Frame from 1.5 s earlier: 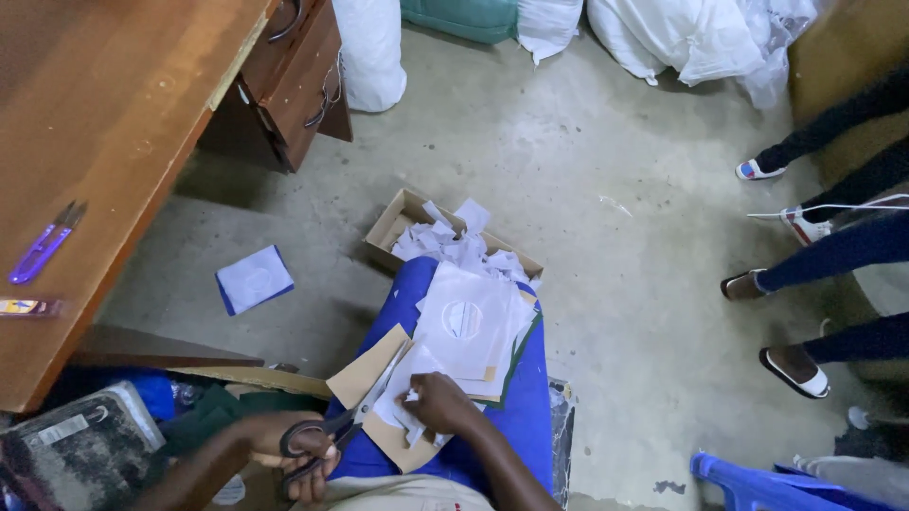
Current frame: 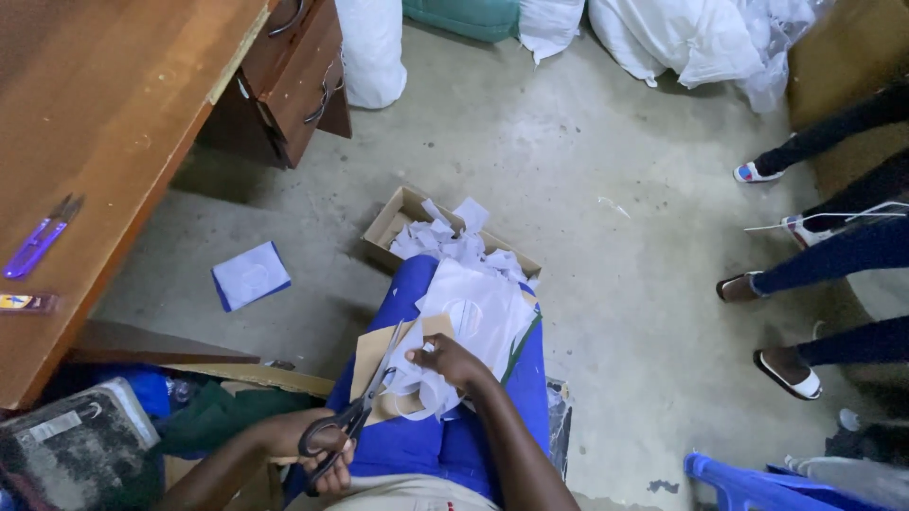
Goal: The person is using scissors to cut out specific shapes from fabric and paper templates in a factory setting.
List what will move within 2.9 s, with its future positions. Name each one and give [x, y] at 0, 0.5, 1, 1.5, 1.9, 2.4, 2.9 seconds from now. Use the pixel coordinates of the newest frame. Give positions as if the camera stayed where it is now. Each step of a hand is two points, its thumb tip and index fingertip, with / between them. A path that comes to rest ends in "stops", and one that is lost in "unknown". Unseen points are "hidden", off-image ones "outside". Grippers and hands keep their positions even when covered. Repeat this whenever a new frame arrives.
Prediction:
black-handled scissors: [357, 410] [355, 410] [348, 408] [350, 407] [352, 407] [344, 406] [335, 348]
tan fabric piece with white backing paper: [403, 370] [397, 380] [392, 389] [395, 387] [395, 389] [390, 385] [377, 390]
left hand: [354, 445]/[349, 465] [350, 434]/[349, 459] [334, 435]/[332, 462] [336, 434]/[333, 461] [340, 429]/[335, 457] [348, 427]/[339, 448] [351, 376]/[351, 376]
right hand: [406, 352]/[412, 358] [402, 373]/[428, 382] [417, 415]/[404, 406] [411, 420]/[404, 417] [405, 425]/[401, 423] [403, 431]/[399, 425] [394, 415]/[412, 418]

